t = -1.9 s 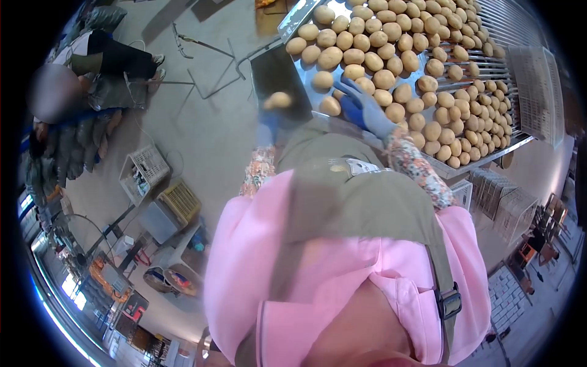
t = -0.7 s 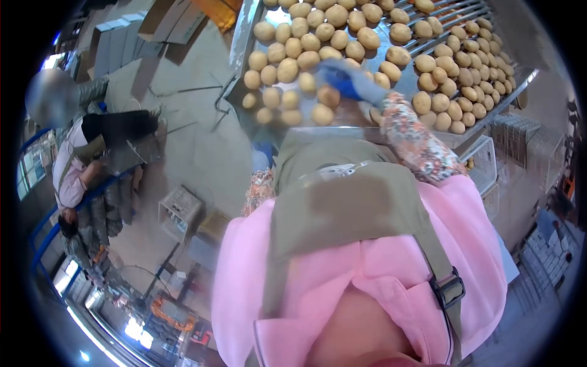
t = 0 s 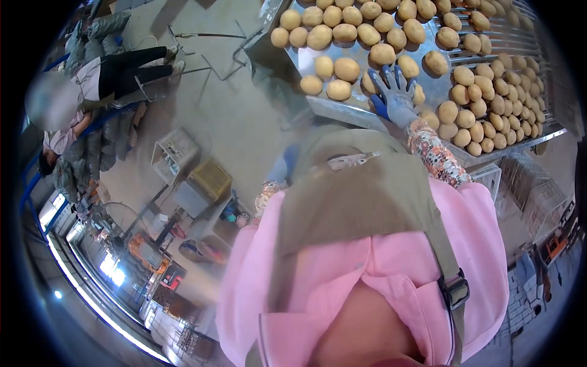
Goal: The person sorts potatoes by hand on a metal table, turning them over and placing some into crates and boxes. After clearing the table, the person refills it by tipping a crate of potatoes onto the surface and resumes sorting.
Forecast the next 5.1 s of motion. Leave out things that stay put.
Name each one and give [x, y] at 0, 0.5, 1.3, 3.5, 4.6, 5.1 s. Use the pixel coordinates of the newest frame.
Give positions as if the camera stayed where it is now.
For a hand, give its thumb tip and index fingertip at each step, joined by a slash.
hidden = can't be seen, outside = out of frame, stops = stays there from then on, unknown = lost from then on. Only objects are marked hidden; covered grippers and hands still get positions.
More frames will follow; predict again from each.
pile of yellow potatoes: [353, 50] [353, 41] [348, 26] [348, 44] [338, 38] [341, 40]
left hand: [305, 140]/[308, 136] [278, 103]/[275, 98] [275, 119]/[275, 110] [348, 85]/[343, 59] [275, 88]/[250, 91] [274, 102]/[273, 106]
right hand: [376, 98]/[372, 72] [349, 98]/[337, 93] [333, 98]/[327, 77] [455, 168]/[469, 165] [402, 71]/[411, 59] [383, 90]/[398, 80]

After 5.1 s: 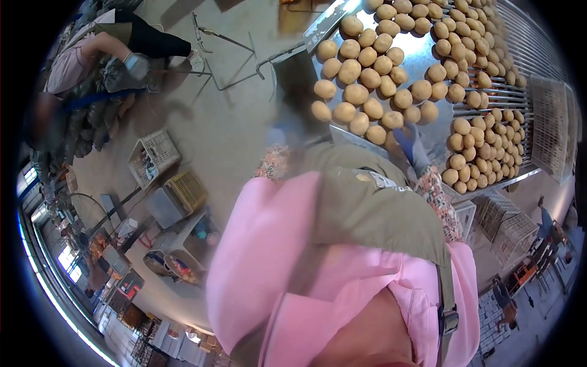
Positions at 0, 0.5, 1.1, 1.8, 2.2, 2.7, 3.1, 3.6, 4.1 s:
pile of yellow potatoes: [367, 78] [363, 78] [391, 72] [453, 35] [448, 41] [398, 80] [384, 96] [387, 97] [398, 92]
left hand: [286, 122]/[283, 127] [280, 122]/[279, 128] [283, 120]/[280, 121] outside [430, 9]/[424, 1] [405, 94]/[414, 72] [359, 117]/[360, 96] [359, 116]/[360, 95] [361, 110]/[365, 90]
right hand: [397, 131]/[408, 123] [355, 120]/[366, 105] [430, 116]/[435, 109] [498, 46]/[504, 46] [482, 41]/[481, 43] [429, 71]/[434, 60] [416, 145]/[421, 132] [423, 151]/[437, 145] [431, 156]/[439, 153]

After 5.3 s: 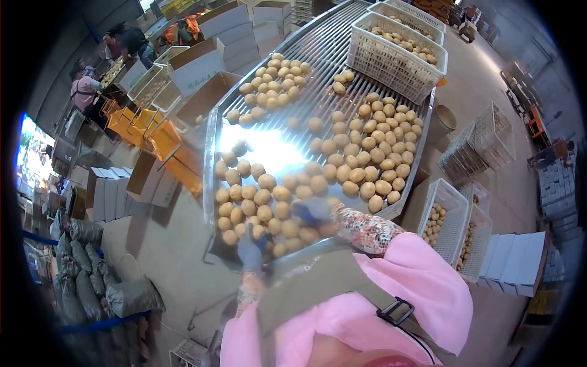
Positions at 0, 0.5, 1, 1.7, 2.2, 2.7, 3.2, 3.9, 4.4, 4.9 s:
left hand: [267, 236]/[252, 225] [268, 239]/[252, 228] [254, 265]/[237, 259] [260, 267]/[244, 262] [270, 259]/[257, 248] [266, 229]/[254, 220] [266, 261]/[246, 253] [266, 248]/[253, 236] [284, 238]/[271, 225] [276, 242]/[267, 232]
right hand: [300, 210]/[292, 208] [276, 246]/[268, 245] [326, 213]/[319, 205] [329, 225]/[318, 223] [314, 222]/[302, 219] [289, 241]/[281, 237] [317, 227]/[313, 221] [319, 229]/[313, 225] [282, 180]/[276, 170] [323, 222]/[315, 216]

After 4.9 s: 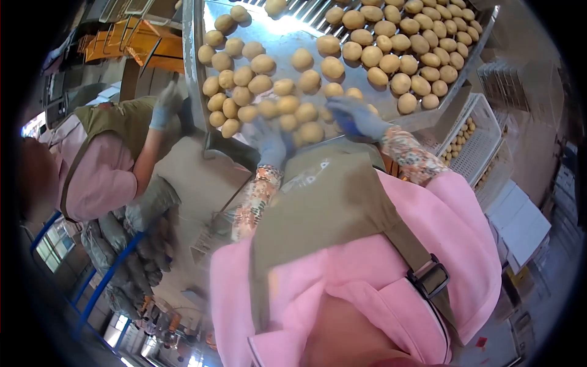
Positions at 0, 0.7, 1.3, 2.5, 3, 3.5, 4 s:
pile of yellow potatoes: [271, 92] [286, 90] [279, 101] [272, 102] [251, 117] [263, 108] [276, 101]
left hand: [281, 131]/[271, 119] [287, 132]/[272, 119] [267, 140]/[248, 128] [264, 164]/[255, 163] [263, 165]/[249, 173] [267, 180]/[268, 182] [242, 156]/[227, 155]
right hand: [339, 116]/[330, 106] [358, 29]/[357, 17] [381, 110]/[377, 95] [322, 137]/[313, 129] [290, 146]/[286, 140] [282, 160]/[276, 153] [312, 133]/[308, 133]

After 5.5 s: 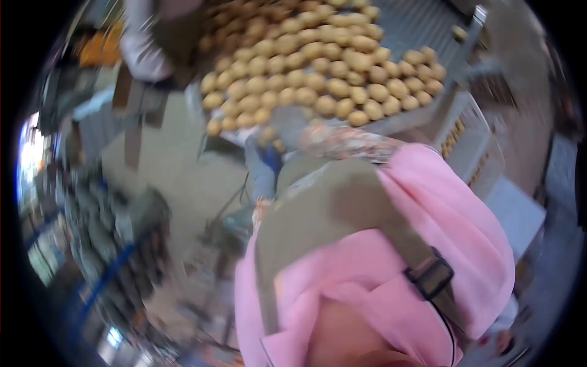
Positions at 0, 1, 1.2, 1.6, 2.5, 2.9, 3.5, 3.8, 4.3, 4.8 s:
pile of yellow potatoes: [275, 87] [283, 93] [276, 92] [275, 96] [272, 97] [253, 99] [253, 99] [253, 99] [253, 99] [286, 99]
oval yellow potato: hidden hidden hidden hidden [342, 79] [330, 100] [304, 137] [301, 131] [301, 135] hidden
left hand: [272, 145]/[253, 136] [277, 151]/[258, 134] [276, 134]/[260, 117] [278, 156]/[254, 142] [283, 151]/[266, 128] [303, 130]/[286, 113] [315, 145]/[296, 112] [299, 146]/[289, 122] [277, 146]/[273, 134] [278, 150]/[272, 137]
right hand: [281, 128]/[276, 121] [339, 135]/[331, 132] [302, 139]/[295, 138] [349, 79]/[358, 62] [343, 90]/[339, 77] [335, 98]/[323, 94] [314, 122]/[299, 130] [308, 137]/[301, 112] [309, 142]/[302, 118] [334, 118]/[327, 105]

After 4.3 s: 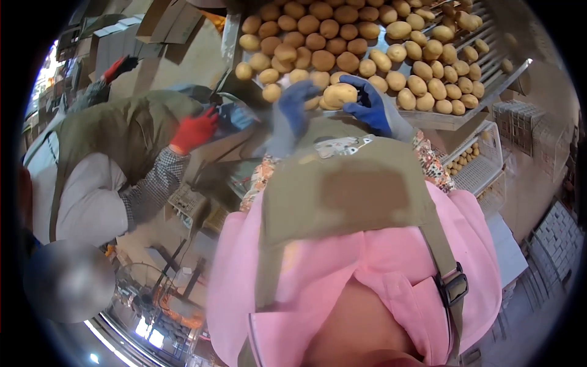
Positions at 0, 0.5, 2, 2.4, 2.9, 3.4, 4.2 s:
pile of yellow potatoes: [303, 46] [332, 57] [349, 48] [339, 51] [404, 56] [430, 65] [479, 108]
round yellow potato: hidden hidden hidden hidden hidden [473, 93] [480, 175]
left hand: [311, 98]/[309, 85] [305, 106]/[302, 91] [205, 82]/[201, 70] [134, 84]/[128, 77] [270, 83]/[270, 61] [405, 129]/[421, 110] [456, 130]/[474, 118]
right hand: [348, 103]/[345, 78] [373, 92]/[370, 78] [455, 81]/[473, 80] unknown

